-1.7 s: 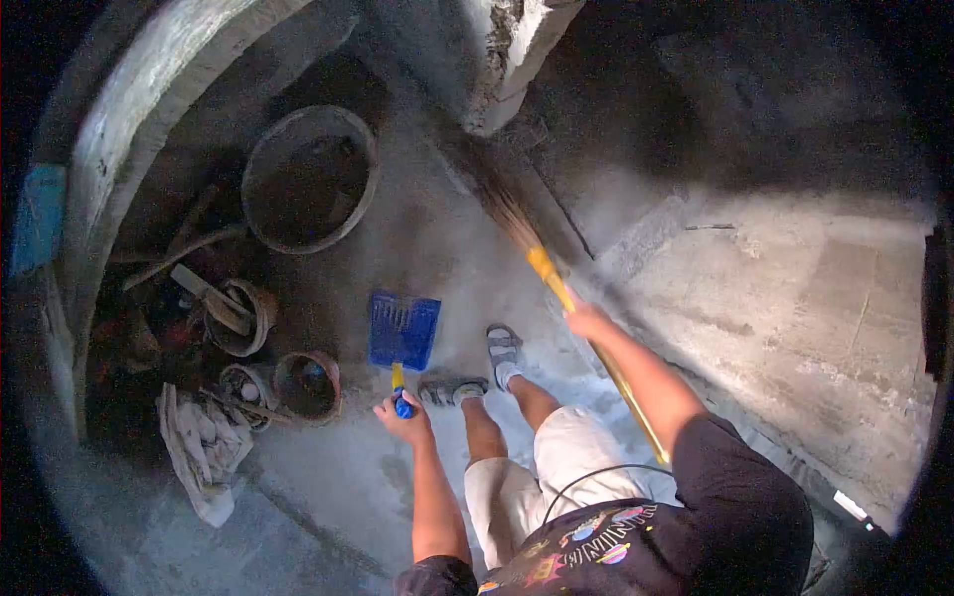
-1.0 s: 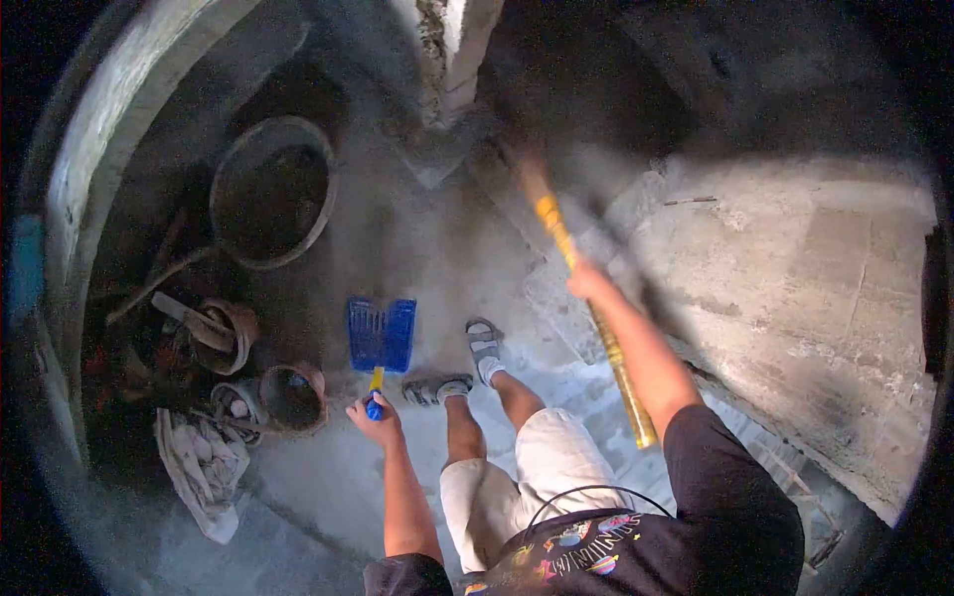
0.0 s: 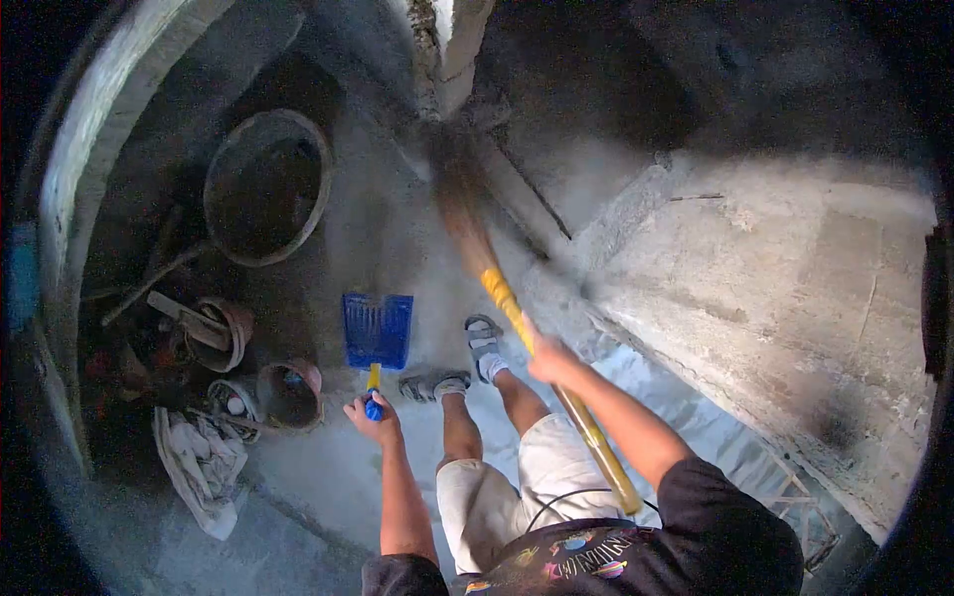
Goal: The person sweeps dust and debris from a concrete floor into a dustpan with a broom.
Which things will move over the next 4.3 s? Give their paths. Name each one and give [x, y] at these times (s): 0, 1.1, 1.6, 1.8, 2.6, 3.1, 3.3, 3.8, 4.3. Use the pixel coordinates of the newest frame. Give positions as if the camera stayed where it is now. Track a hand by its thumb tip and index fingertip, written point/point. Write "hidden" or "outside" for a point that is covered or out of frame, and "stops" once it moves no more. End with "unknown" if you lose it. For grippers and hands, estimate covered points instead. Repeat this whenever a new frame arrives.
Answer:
stick broom with yellow handle: [504, 298] [456, 398] [450, 261] [460, 329] [521, 362] [543, 378] [535, 376] [472, 406] [454, 418]
blue dustpan with yellow and blue handle: [377, 338] [320, 393] [336, 394] [339, 386] [357, 385] [364, 386] [361, 394] [339, 415] [336, 438]
left hand: [375, 394]/[369, 398] [322, 416]/[320, 418] [339, 442]/[337, 444] [344, 436]/[342, 438] [363, 435]/[360, 437] [372, 433]/[368, 436] [374, 448]/[371, 450] [357, 471]/[354, 471] [360, 483]/[358, 484]
right hand: [540, 361]/[531, 313] [516, 427]/[486, 397] [504, 319]/[482, 276] [507, 369]/[486, 333] [561, 412]/[550, 371] [585, 440]/[577, 396] [564, 428]/[558, 390] [532, 453]/[508, 416] [507, 454]/[484, 420]

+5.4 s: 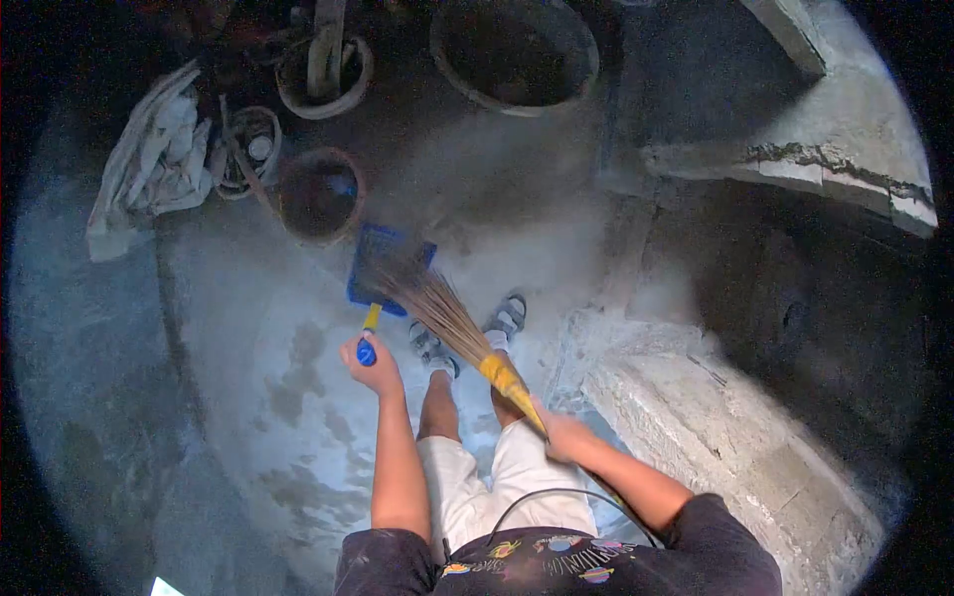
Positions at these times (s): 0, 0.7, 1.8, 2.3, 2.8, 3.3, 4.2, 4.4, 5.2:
stick broom with yellow handle: [507, 381] [479, 345] [448, 428] [470, 350] [395, 457] [474, 380] [426, 385] [386, 394] [394, 392]
blue dustpan with yellow and blue handle: [386, 277] [395, 308] [382, 351] [321, 388] [301, 398] [310, 408] [261, 413] [258, 416] [242, 419]
left hand: [368, 338]/[365, 338] [370, 346]/[366, 348] [349, 379]/[346, 380] [292, 412]/[292, 413] [285, 406]/[284, 407] [289, 424]/[287, 425] [256, 431]/[256, 433] [264, 431]/[260, 432] [248, 438]/[245, 438]
right hand: [555, 443]/[538, 395] [508, 376]/[508, 357] [474, 464]/[466, 438] [469, 379]/[477, 347] [431, 490]/[413, 465] [477, 420]/[483, 392] [423, 418]/[436, 389] [409, 437]/[402, 409] [406, 439]/[408, 410]

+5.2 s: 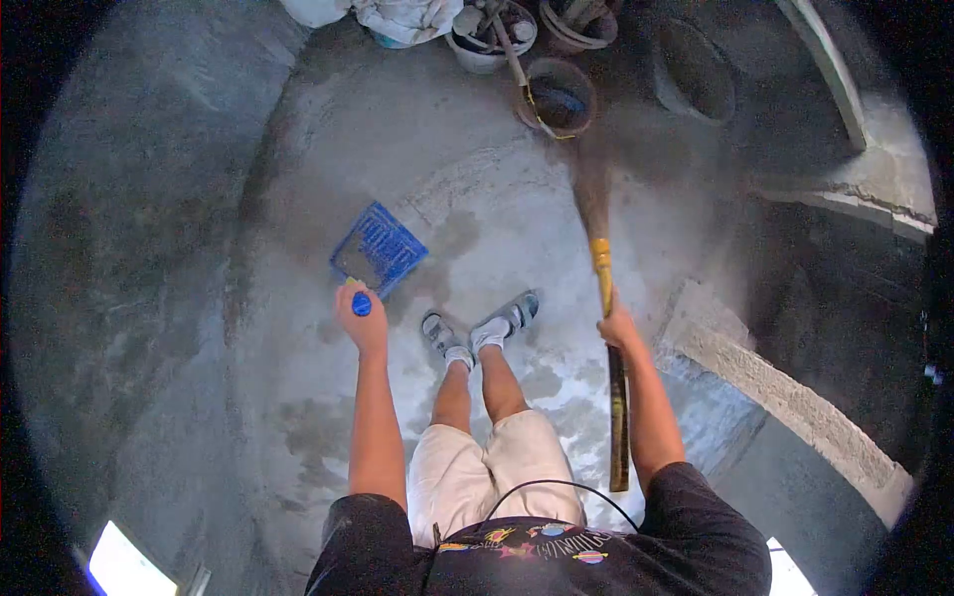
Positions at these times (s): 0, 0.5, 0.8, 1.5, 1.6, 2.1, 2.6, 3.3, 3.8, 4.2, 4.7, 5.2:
stick broom with yellow handle: [602, 268] [507, 359] [564, 243] [591, 380] [632, 387] [632, 428] [624, 414] [608, 476] [633, 470] [620, 482] stops
blue dustpan with yellow and blue handle: [376, 256] [365, 252] [374, 257] [359, 303] [376, 300] [443, 249] [416, 185] [651, 305] [684, 378] [695, 409] [639, 433] [486, 482]
left hand: [366, 294]/[363, 291] [366, 282]/[361, 281] [358, 285]/[354, 286] [319, 325]/[315, 330] [299, 345]/[297, 347] [266, 438]/[263, 420] [193, 456]/[194, 427] [329, 470]/[337, 434] [582, 495]/[571, 471] [602, 548]/[594, 532] [537, 553]/[528, 539] [389, 575]/[379, 566]
right hand: [600, 331]/[610, 293] [551, 427]/[541, 378] [574, 311]/[578, 266] [610, 448]/[618, 401] [632, 444]/[646, 401] [622, 453]/[622, 451] [601, 431]/[602, 432] [584, 494]/[582, 497] [611, 486]/[607, 489] [604, 498]/[601, 498] [598, 513]/[596, 513] [611, 521]/[611, 521]

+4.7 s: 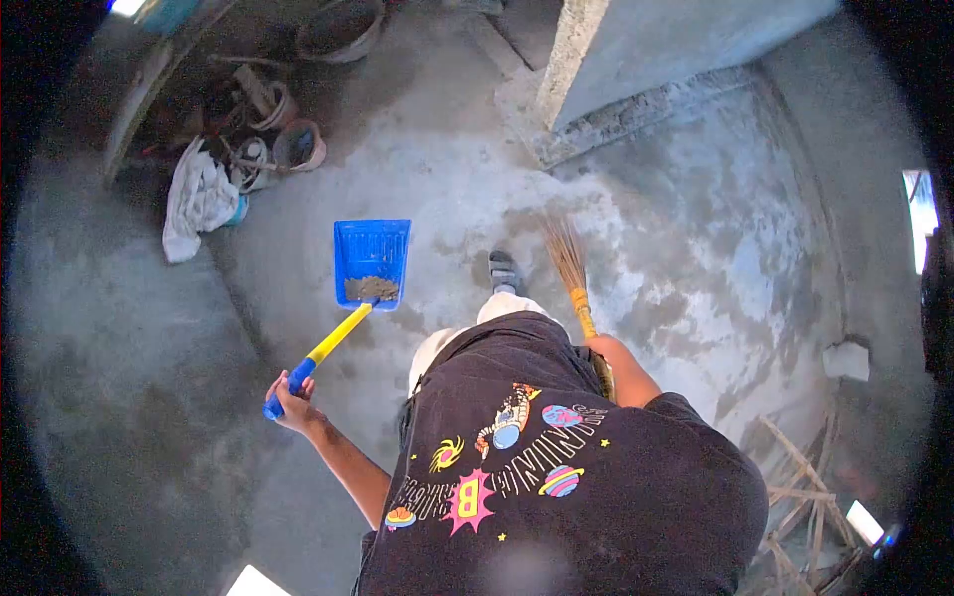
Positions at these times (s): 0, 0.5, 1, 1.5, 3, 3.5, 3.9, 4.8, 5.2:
stick broom with yellow handle: [583, 310] [587, 304] [588, 293] [445, 263] [385, 436] [351, 381] [403, 454] [451, 517] [373, 462]
blue dustpan with yellow and blue handle: [368, 274] [332, 374] [383, 471] [388, 416] [363, 455] [374, 470] [380, 467] [403, 508] [397, 507]
left hand: [279, 381]/[280, 377] [324, 465]/[327, 464] [377, 491]/[385, 494] [399, 476]/[402, 480] [374, 496]/[376, 498] [384, 506]/[388, 508] [391, 509]/[399, 511] [412, 534]/[421, 538] [419, 551]/[431, 554]
right hand: [584, 348]/[587, 349] [610, 346]/[616, 346] [628, 331]/[635, 325] [529, 301]/[522, 277] [447, 470]/[427, 439] [409, 399]/[390, 380] [475, 466]/[444, 448] [507, 518]/[476, 511] [445, 494]/[411, 473]

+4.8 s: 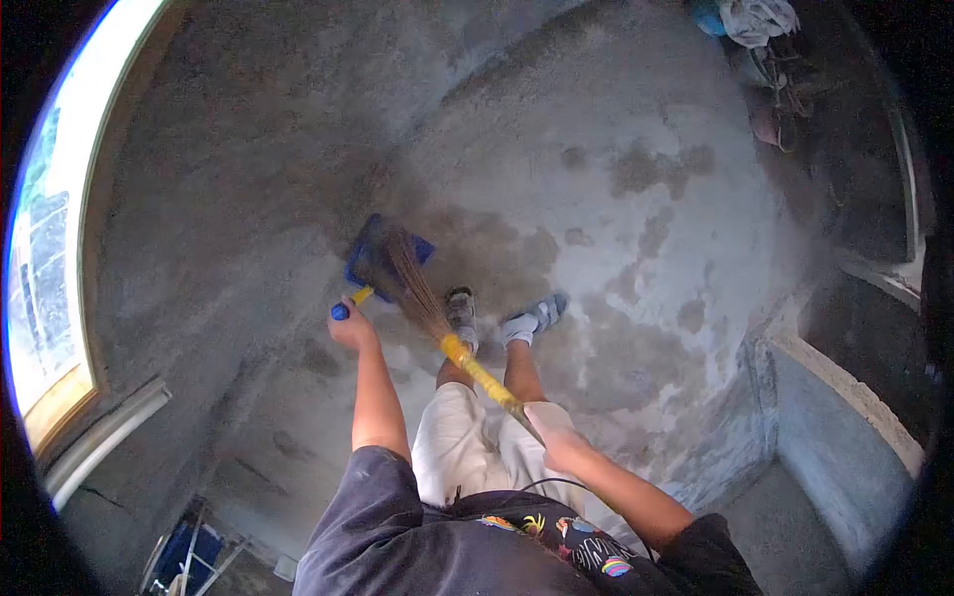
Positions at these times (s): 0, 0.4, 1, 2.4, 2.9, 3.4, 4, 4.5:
stick broom with yellow handle: [468, 364] [585, 236] [462, 367] [591, 394] [580, 383] [596, 396] [612, 459] [574, 492]
blue dustpan with yellow and blue handle: [385, 264] [391, 257] [370, 294] [717, 195] [615, 242] [602, 319] [632, 373] [651, 407]
left hand: [345, 298]/[342, 312] [332, 329]/[333, 346] [320, 321]/[320, 338] [461, 190]/[453, 188] [447, 241]/[437, 246] [537, 236]/[521, 229] [650, 302]/[620, 299] [683, 351]/[660, 348]
right hand: [552, 445]/[533, 403] [622, 377]/[635, 318] [545, 446]/[524, 403] [549, 453]/[550, 452] [547, 436]/[547, 435] [555, 450]/[555, 451] [563, 488]/[552, 491] [534, 509]/[524, 509]

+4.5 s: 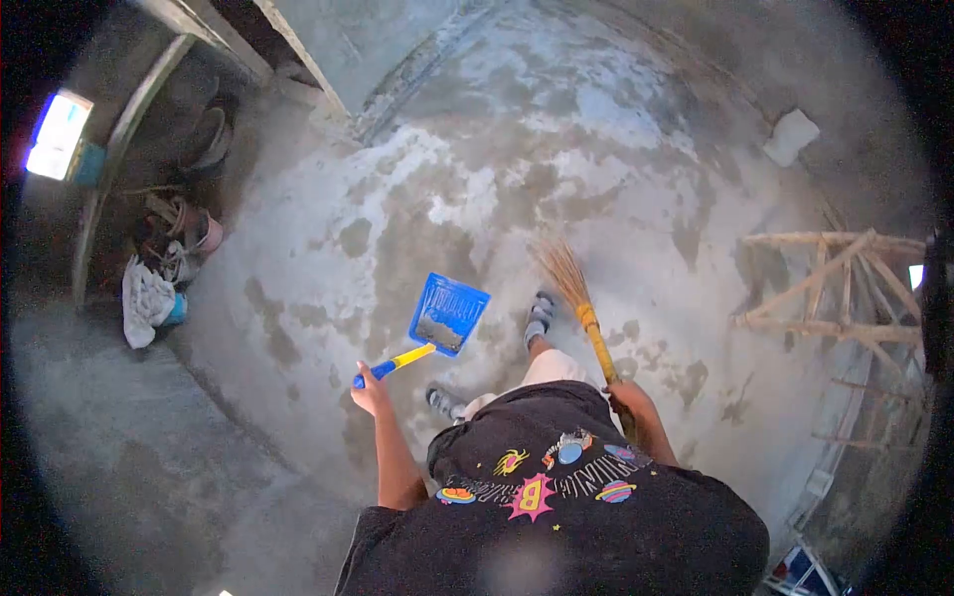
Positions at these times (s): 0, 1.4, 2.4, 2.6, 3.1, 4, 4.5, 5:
stick broom with yellow handle: [592, 329] [592, 148] [646, 65] [650, 55] [664, 30] [657, 17] [671, 30] [656, 4]
blue dustpan with yellow and blue handle: [444, 320] [457, 116] [563, 23] [569, 18] outside outside [598, 5] [571, 22]
left hand: [360, 362]/[373, 373] [373, 129]/[374, 145] [503, 5]/[500, 15] [518, 2]/[514, 8] outside outside [582, 2]/[578, 11] [548, 25]/[555, 36]
right hand: [607, 386]/[611, 394] [609, 197]/[615, 207] [656, 95]/[660, 94] [659, 82]/[664, 82] [675, 49]/[679, 48] [697, 33]/[686, 26] [702, 49]/[695, 41] [679, 22]/[672, 16]

